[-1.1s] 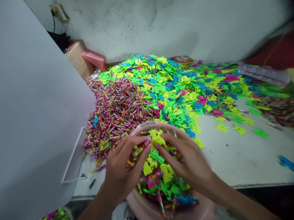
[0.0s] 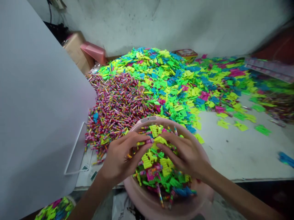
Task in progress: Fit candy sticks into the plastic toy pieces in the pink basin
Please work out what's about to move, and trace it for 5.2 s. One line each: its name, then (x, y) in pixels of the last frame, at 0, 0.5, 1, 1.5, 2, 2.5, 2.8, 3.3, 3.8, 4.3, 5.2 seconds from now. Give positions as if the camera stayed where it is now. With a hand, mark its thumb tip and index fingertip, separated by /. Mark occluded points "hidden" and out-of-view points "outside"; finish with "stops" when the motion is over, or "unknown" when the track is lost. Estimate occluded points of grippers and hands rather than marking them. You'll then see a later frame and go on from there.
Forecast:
yellow plastic toy piece: (159, 141) (160, 140) (160, 147) (160, 146) (157, 145) (156, 144) (147, 150) stops
small bunch of candy sticks: (142, 144) (143, 150) (146, 140) (148, 141) hidden hidden hidden hidden hidden hidden hidden
handful of candy sticks: hidden hidden hidden hidden hidden hidden hidden hidden (125, 115) (124, 114) (134, 114)
blue plastic toy piece: hidden hidden hidden hidden hidden hidden hidden hidden hidden (179, 91) (165, 113)
left hand: (148, 145)/(150, 141) (149, 152)/(152, 145) (149, 140)/(154, 134) (147, 143)/(155, 138) (161, 156)/(148, 136) (157, 154)/(149, 148) (135, 135)/(135, 124) (135, 123)/(133, 119) (131, 113)/(131, 111) (127, 105)/(129, 105) (141, 108)/(140, 108)
right hand: (160, 145)/(155, 140) (158, 142)/(158, 143) (157, 141)/(157, 144) (155, 145)/(159, 148) (153, 139)/(152, 139) (151, 137)/(152, 141) (196, 119)/(192, 119) (177, 119)/(179, 116) (180, 102)/(181, 101) (176, 91)/(175, 91) unknown

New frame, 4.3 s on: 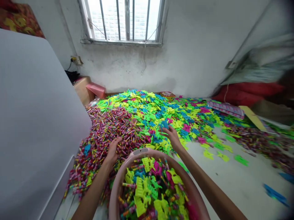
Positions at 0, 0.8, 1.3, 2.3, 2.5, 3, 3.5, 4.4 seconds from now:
handful of candy sticks: (118, 145) (128, 146) (130, 158) (133, 167) (133, 168) (135, 168) (130, 168) (138, 179)
blue plastic toy piece: (165, 125) (154, 144) (142, 165) (146, 157) (146, 158) (147, 159) (152, 161) (153, 164)
left hand: (121, 137)/(123, 136) (134, 141)/(134, 140) (137, 152)/(136, 151) (140, 165)/(140, 162) (140, 165)/(140, 163) (144, 167)/(143, 167) (141, 164)/(141, 164) (146, 176)/(147, 174)

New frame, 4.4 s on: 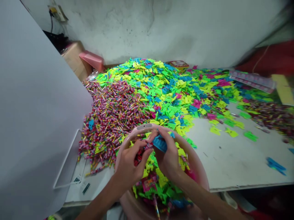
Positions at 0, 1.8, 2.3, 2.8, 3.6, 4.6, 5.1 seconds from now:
handful of candy sticks: (141, 153) (143, 148) (128, 148) (127, 144) (131, 141) (132, 144) (136, 146)
blue plastic toy piece: (160, 144) hidden (164, 161) stops
green plastic toy piece: hidden hidden hidden (176, 123) (166, 129) (154, 142) (155, 140)
left hand: (150, 150)/(150, 148) (151, 145)/(150, 134) (130, 131)/(132, 139) (127, 130)/(131, 132) (139, 132)/(139, 132) (142, 139)/(143, 137) (145, 143)/(143, 140)

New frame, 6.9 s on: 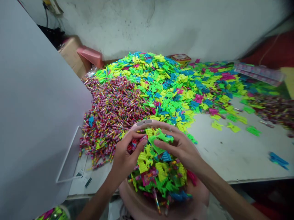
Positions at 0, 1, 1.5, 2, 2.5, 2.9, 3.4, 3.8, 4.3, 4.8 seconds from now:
handful of candy sticks: (136, 145) (138, 146) (150, 154) (151, 152) (126, 146) (129, 147) (139, 140) (135, 142) (139, 145) (141, 146)
green plastic toy piece: (159, 142) (157, 142) (164, 145) (162, 142) (176, 152) stops
green plastic toy piece: hidden hidden hidden hidden hidden (171, 117) (167, 129) (156, 139) (158, 138) (158, 143)
left hand: (145, 140)/(144, 139) (144, 142)/(145, 139) (155, 147)/(157, 147) (157, 147)/(158, 145) (135, 141)/(134, 143) (136, 142)/(136, 144) (148, 134)/(149, 133) (147, 137)/(146, 136) (149, 141)/(147, 139) (150, 144)/(148, 143)
right hand: (155, 141)/(153, 133) (151, 135)/(150, 134) (169, 129)/(158, 145) (156, 134)/(142, 134) (183, 119)/(181, 118) (169, 110)/(169, 110) (164, 127)/(162, 120) (154, 134)/(153, 132) (156, 142)/(155, 139) (160, 146)/(154, 144)

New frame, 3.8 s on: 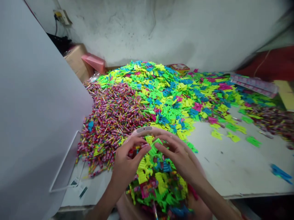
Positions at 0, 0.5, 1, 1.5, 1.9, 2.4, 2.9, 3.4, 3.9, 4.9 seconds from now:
handful of candy sticks: (135, 150) (139, 154) (141, 155) (140, 155) (140, 156) (131, 156) (131, 161) (130, 163) (134, 166) (119, 148)
green plastic toy piece: (156, 147) (158, 146) (158, 151) (158, 148) (156, 147) (154, 157) (153, 162) (151, 163) (151, 163) (153, 170)
left hand: (148, 145)/(146, 144) (150, 150)/(148, 147) (150, 152)/(149, 151) (147, 151)/(147, 152) (145, 151)/(146, 152) (141, 146)/(143, 151) (141, 152)/(141, 157) (139, 155)/(142, 157) (154, 176)/(138, 166) (122, 145)/(124, 150)
right hand: (155, 143)/(153, 140) (157, 151)/(156, 148) (160, 156)/(154, 153) (153, 151)/(155, 151) (152, 145)/(154, 146) (150, 152)/(152, 152) (147, 155)/(150, 156) (145, 155)/(148, 159) (145, 157)/(147, 159) (166, 118)/(167, 116)

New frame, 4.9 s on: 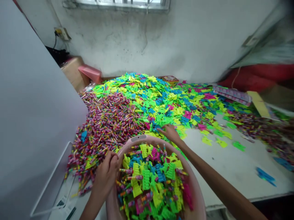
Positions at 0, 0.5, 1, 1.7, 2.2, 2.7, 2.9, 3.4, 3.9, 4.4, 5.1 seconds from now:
handful of candy sticks: (113, 159) (128, 159) (131, 161) (133, 160) hidden hidden hidden hidden (116, 159) (132, 153) (130, 156)
blue plastic toy piece: (157, 128) (159, 138) (147, 164) (147, 164) (146, 166) (146, 166) (147, 165) (152, 169) stops
yellow plastic toy piece: hidden hidden hidden hidden hidden hidden hidden hidden (163, 130) (149, 149) (149, 155)
left hand: (117, 155)/(119, 161) (134, 154)/(134, 150) (140, 154)/(142, 152) (137, 156)/(143, 154) (137, 160)/(142, 158) (149, 177)/(139, 161) (149, 175)/(138, 170) (121, 160)/(125, 148) (124, 158)/(120, 159) (139, 151)/(140, 146) (138, 153)/(138, 149)
right hand: (159, 126)/(160, 124) (158, 134)/(158, 137) (147, 158)/(146, 156) (147, 159)/(149, 162) (143, 162)/(146, 165) (142, 160)/(143, 162) (143, 160)/(146, 163) (160, 136)/(158, 140) (158, 128)/(158, 126) (151, 149)/(148, 144) (147, 156)/(148, 159)

